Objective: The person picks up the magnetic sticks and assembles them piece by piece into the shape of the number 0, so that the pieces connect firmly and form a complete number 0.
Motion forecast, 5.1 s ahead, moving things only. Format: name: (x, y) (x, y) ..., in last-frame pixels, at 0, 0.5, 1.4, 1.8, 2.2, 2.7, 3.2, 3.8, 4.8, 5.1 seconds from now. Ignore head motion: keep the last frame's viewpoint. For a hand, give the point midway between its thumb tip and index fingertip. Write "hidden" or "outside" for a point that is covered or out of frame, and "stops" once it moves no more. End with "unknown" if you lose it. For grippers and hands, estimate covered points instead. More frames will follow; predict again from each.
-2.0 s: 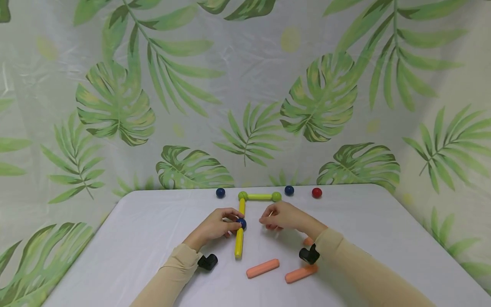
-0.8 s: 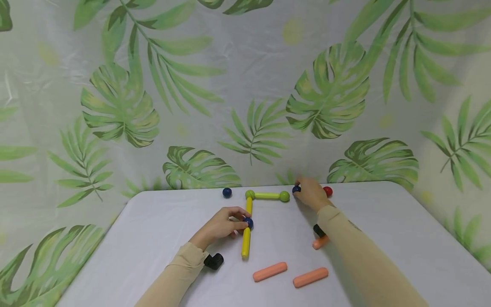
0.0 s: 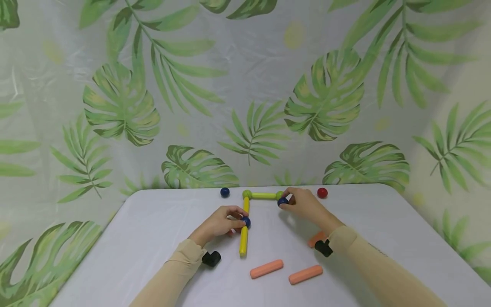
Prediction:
blue magnetic ball: (283, 202) (265, 225) (245, 258) (242, 263) stops
left hand: (250, 220) (250, 219) (249, 218) (249, 219) (249, 219) (249, 219) (249, 219) (247, 242) (249, 261) (249, 261)
right hand: (284, 202) (267, 225) (248, 259) (243, 264) (243, 264) (242, 262) (245, 261) (269, 261) (279, 268) (279, 269)

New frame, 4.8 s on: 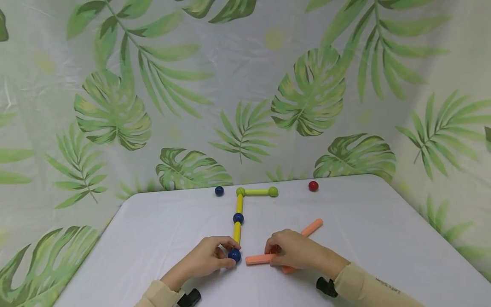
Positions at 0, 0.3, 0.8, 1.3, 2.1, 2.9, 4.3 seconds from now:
right hand: (271, 260) (271, 260) (268, 260) (268, 258) (268, 219) (228, 189) (217, 196)

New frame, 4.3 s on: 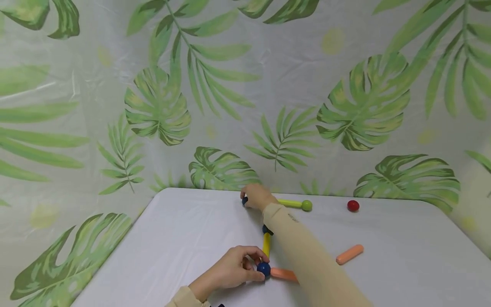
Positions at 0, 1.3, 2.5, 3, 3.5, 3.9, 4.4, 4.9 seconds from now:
blue magnetic ball: (245, 201) (301, 221) (324, 272) (320, 273) stops
left hand: (269, 268) (272, 269) (274, 268) (274, 267) (275, 266) (275, 266) (276, 262) (291, 260)
right hand: (247, 201) (301, 223) (324, 272) (320, 273) (319, 274) (320, 275) (332, 278) (344, 291)

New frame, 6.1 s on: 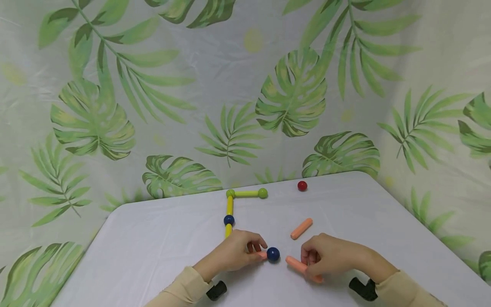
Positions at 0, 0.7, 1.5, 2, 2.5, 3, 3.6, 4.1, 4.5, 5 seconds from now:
orange magnetic stick: (304, 269) (296, 239) (277, 228) (271, 228) (268, 230) stops
right hand: (309, 270) (300, 241) (281, 230) (274, 230) (272, 231) (272, 232) (271, 234) (272, 236) (273, 237) (285, 216)

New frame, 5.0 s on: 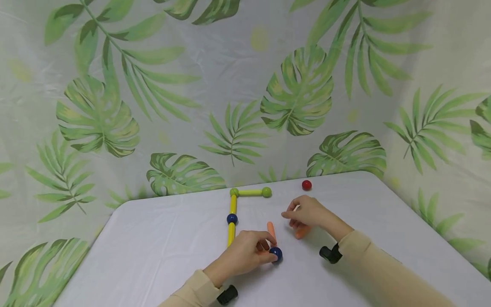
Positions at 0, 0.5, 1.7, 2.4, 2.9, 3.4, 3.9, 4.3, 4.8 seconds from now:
orange magnetic stick: (303, 231) (303, 231) (303, 231) (303, 231) (303, 231) (303, 231) (303, 231) (303, 231) (316, 225)
red magnetic ball: (306, 185) (307, 185) (289, 199) (276, 208) (273, 211) (271, 214) (271, 217) stops
left hand: (280, 252) (284, 252) (284, 254) (284, 255) (284, 255) (284, 255) (284, 256) (280, 248) (253, 202)
right hand: (289, 216) (312, 183) (289, 200) (276, 206) (274, 210) (272, 214) (273, 214) (282, 214) (312, 225)

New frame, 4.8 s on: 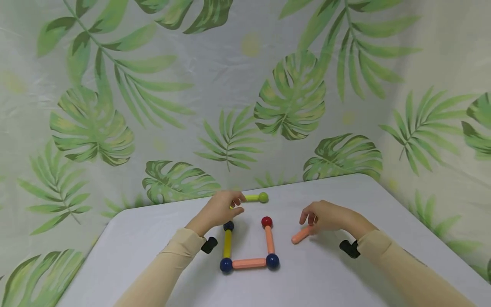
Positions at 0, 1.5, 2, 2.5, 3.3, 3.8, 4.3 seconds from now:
orange magnetic stick: (303, 234) (303, 232) (282, 209) (266, 206) (263, 211) stops
left hand: (249, 207) (239, 203) stops
right hand: (308, 230) (301, 229) (282, 207) (267, 203) (266, 207) stops

